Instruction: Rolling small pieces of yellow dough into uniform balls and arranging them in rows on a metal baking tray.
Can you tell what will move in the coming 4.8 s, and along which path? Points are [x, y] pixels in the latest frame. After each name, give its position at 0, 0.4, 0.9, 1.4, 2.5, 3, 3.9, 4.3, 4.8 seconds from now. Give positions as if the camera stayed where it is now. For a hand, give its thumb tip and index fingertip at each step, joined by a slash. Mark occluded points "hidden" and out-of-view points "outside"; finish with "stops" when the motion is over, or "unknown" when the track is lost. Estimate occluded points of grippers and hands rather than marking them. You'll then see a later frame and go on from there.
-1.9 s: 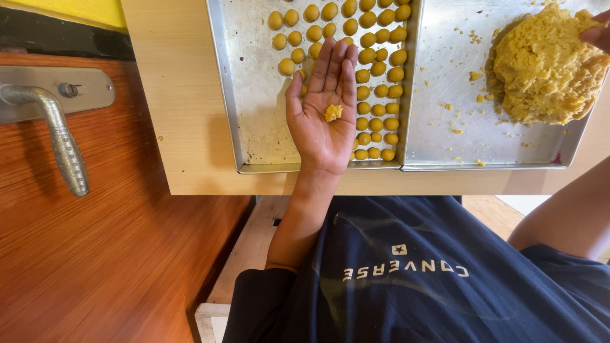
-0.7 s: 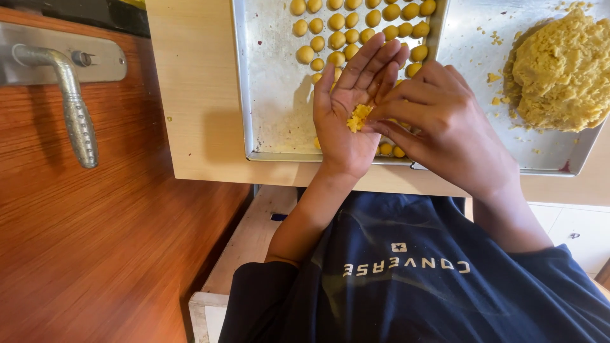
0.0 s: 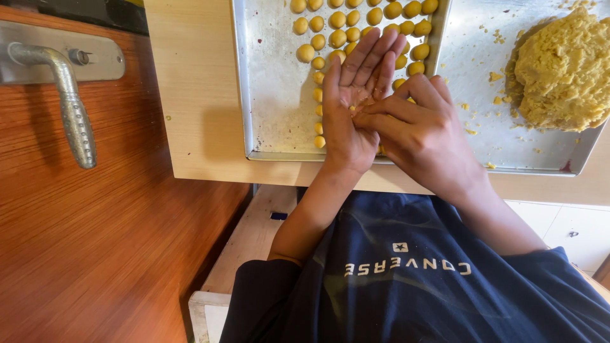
small yellow dough ball: [354, 111] [346, 113] [345, 117] [343, 115] [344, 119] [346, 118] [358, 114] [372, 96] [370, 97]
left hand: [335, 55]/[378, 33] [317, 57]/[362, 27] [330, 52]/[380, 29] [320, 50]/[362, 23] [330, 48]/[378, 22] [320, 49]/[376, 21] [313, 40]/[390, 10] [318, 39]/[395, 8] [326, 41]/[402, 14]
right hand: [367, 115]/[357, 116] [367, 122]/[358, 106] [357, 119]/[347, 110] [356, 131]/[351, 111] [354, 118]/[347, 114] [356, 115]/[345, 103] [368, 174]/[345, 125] [395, 140]/[367, 94] [388, 142]/[365, 99]

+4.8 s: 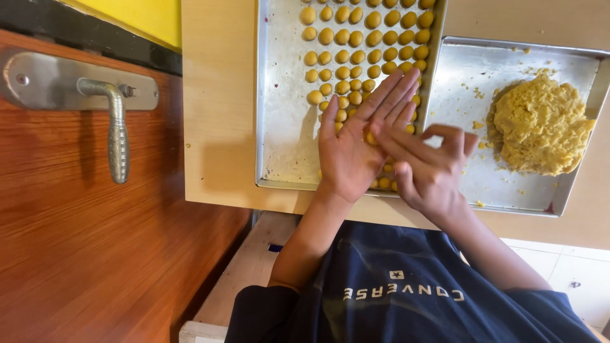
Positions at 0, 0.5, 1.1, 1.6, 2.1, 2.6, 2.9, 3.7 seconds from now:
left hand: [336, 91]/[399, 73] [343, 95]/[403, 78] [332, 95]/[402, 78] [343, 95]/[410, 82] [340, 94]/[405, 81] stops
right hand: [386, 176]/[367, 139] [398, 179]/[373, 140] [386, 187]/[366, 154] [390, 194]/[365, 150] [398, 189]/[372, 140] [392, 191]/[371, 139] [394, 200]/[368, 150] [375, 209]/[357, 153]

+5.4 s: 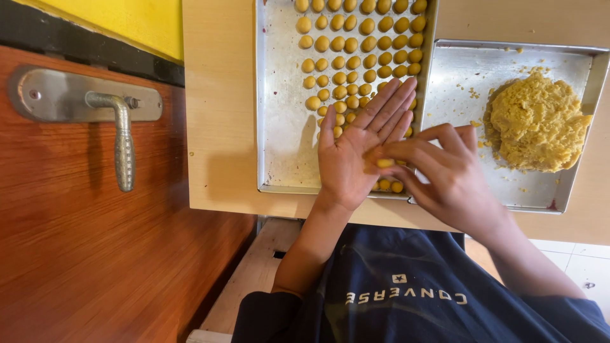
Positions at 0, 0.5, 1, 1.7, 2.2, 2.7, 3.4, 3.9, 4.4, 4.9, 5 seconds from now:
small yellow dough ball: [385, 163] [440, 163] [491, 163] [418, 157] [364, 152] [329, 114] [318, 116] stops
left hand: [332, 101]/[395, 83] [304, 107]/[360, 86] [325, 110]/[382, 94] [328, 124]/[390, 105] [295, 131]/[333, 105] [239, 156]/[258, 124] [256, 150]/[277, 122] [259, 148]/[279, 124] [257, 148]/[276, 124] [266, 142]/[286, 119] [270, 140]/[290, 118]

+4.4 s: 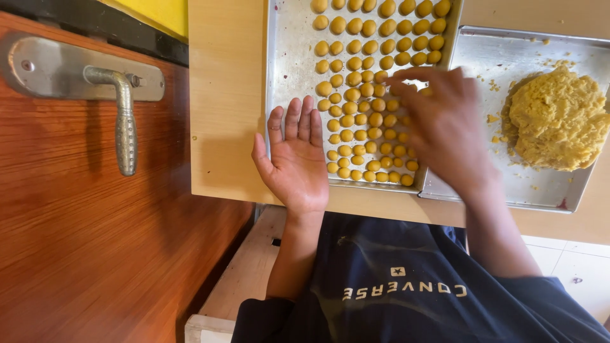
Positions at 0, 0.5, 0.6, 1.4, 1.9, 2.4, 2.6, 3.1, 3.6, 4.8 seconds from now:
small crumbly yellow dough piece: hidden hidden hidden hidden [583, 114] [581, 111] [581, 113] [561, 116] [420, 155] [373, 153]
left hand: [259, 135]/[280, 110] [269, 128]/[291, 105] [274, 127]/[296, 104] [304, 113]/[324, 93] [319, 115]/[341, 101] [323, 114]/[345, 99] [324, 114]/[346, 100] [330, 114]/[354, 100] [367, 112]/[412, 96] [369, 110]/[389, 96]
right hand: [423, 110]/[389, 79] [578, 114]/[588, 102] [574, 119]/[591, 101] [570, 116]/[587, 107] [574, 117]/[584, 114] [577, 119]/[584, 113] [580, 119]/[585, 116] [560, 123]/[568, 121] [425, 164]/[436, 147] [378, 161]/[387, 154]

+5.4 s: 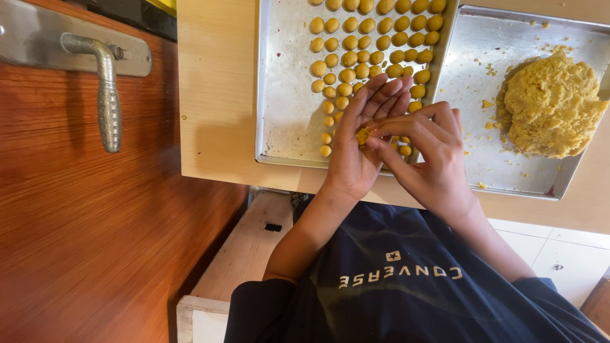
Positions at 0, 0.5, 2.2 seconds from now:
left hand: [362, 92]/[386, 79] [349, 93]/[387, 79] [344, 92]/[375, 77]
right hand: [370, 139]/[376, 132] [373, 143]/[377, 139] [589, 107]/[589, 101]

